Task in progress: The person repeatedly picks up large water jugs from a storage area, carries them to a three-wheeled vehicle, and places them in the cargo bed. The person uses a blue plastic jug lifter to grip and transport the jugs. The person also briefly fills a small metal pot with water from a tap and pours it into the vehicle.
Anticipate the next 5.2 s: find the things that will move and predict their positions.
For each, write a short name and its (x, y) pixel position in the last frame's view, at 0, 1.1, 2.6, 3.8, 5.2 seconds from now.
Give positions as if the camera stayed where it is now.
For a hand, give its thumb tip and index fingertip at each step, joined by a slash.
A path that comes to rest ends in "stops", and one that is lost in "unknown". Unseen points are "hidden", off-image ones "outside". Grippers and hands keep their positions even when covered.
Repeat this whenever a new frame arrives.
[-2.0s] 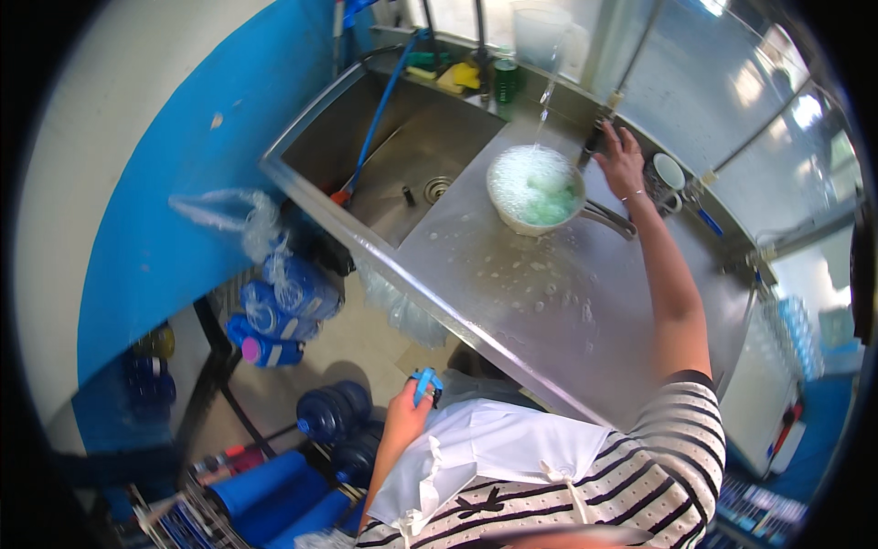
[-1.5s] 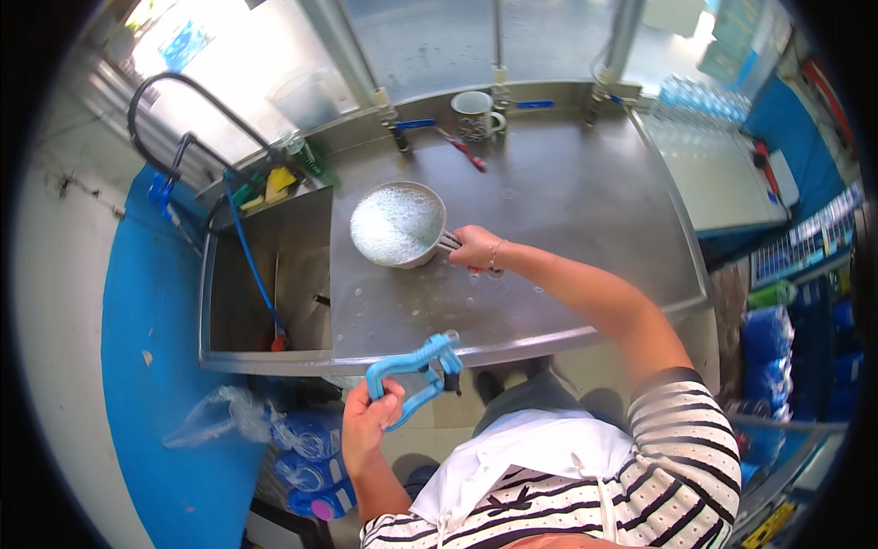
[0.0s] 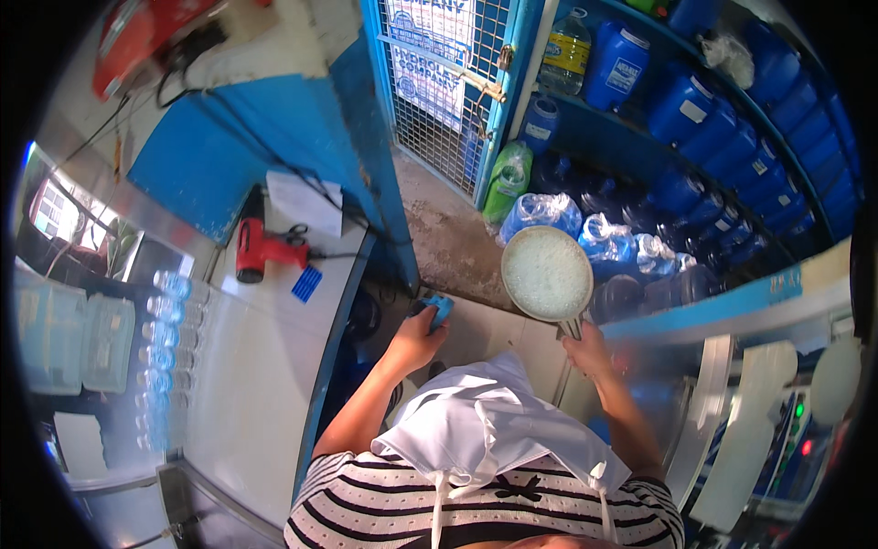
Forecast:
beige water dipper with handle: (547, 274) (333, 86) (164, 224) (127, 343) (101, 377)
blue plastic jug lifter: (435, 309) (355, 152) (205, 212) (148, 382) (117, 399)
left hand: (444, 329)/(440, 323) (372, 148)/(361, 153) (207, 204)/(206, 211) (147, 373)/(148, 376) (116, 396)/(118, 399)
right hand: (564, 337)/(571, 339) (367, 97)/(370, 97) (179, 200)/(180, 201) (138, 339)/(139, 337) (105, 370)/(107, 370)

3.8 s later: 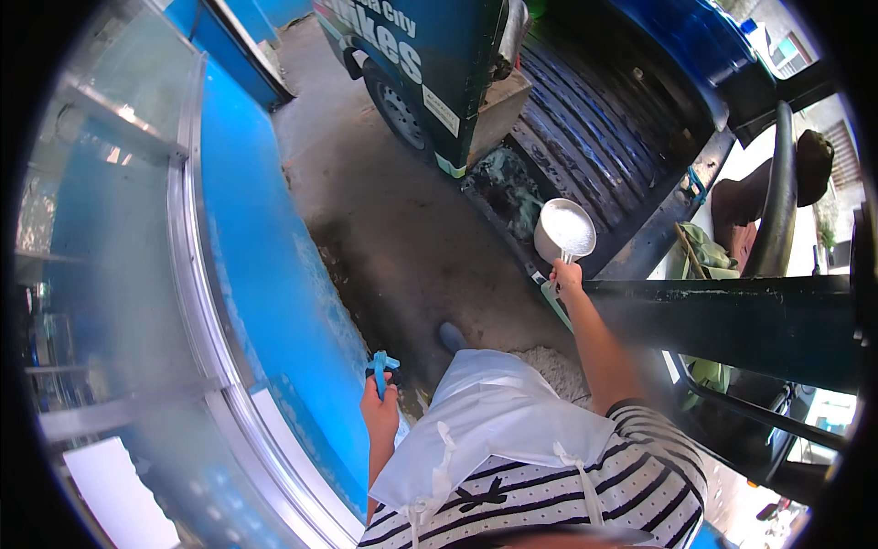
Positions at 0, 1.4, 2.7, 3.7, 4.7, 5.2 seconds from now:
beige water dipper with handle: (565, 231) (571, 79) (611, 111) (588, 162) (546, 271) (551, 445)
blue plastic jug lifter: (380, 369) (444, 178) (447, 175) (462, 155) (526, 201) (554, 403)
left hand: (391, 387)/(389, 377) (442, 192)/(439, 186) (443, 187)/(442, 180) (455, 163)/(456, 159) (511, 202)/(517, 201) (543, 396)/(549, 395)
right hand: (554, 261)/(554, 267) (575, 101)/(573, 106) (602, 131)/(597, 134) (573, 190)/(569, 187) (539, 292)/(545, 295) (498, 462)/(500, 455)

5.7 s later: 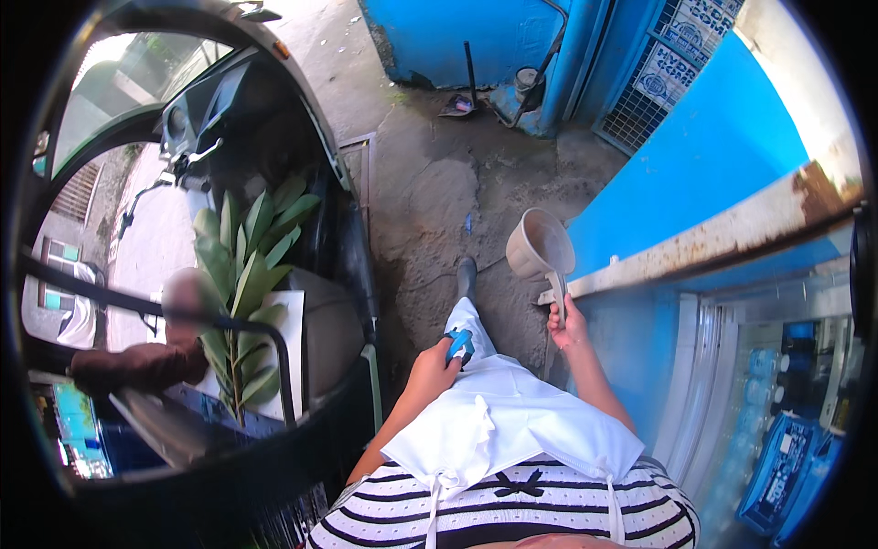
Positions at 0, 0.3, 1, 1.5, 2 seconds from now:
beige water dipper with handle: (540, 246) (562, 143) (623, 137) (694, 150) (712, 199)
blue plastic jug lifter: (460, 344) (451, 189) (553, 76) (632, 69) (710, 106)
left hand: (459, 361)/(453, 349) (451, 202)/(446, 194) (548, 76)/(545, 76) (629, 66)/(629, 67) (708, 102)/(708, 106)
right hand: (569, 294)/(556, 296) (567, 179)/(560, 181) (630, 145)/(619, 150) (696, 168)/(687, 164) (700, 203)/(693, 192)

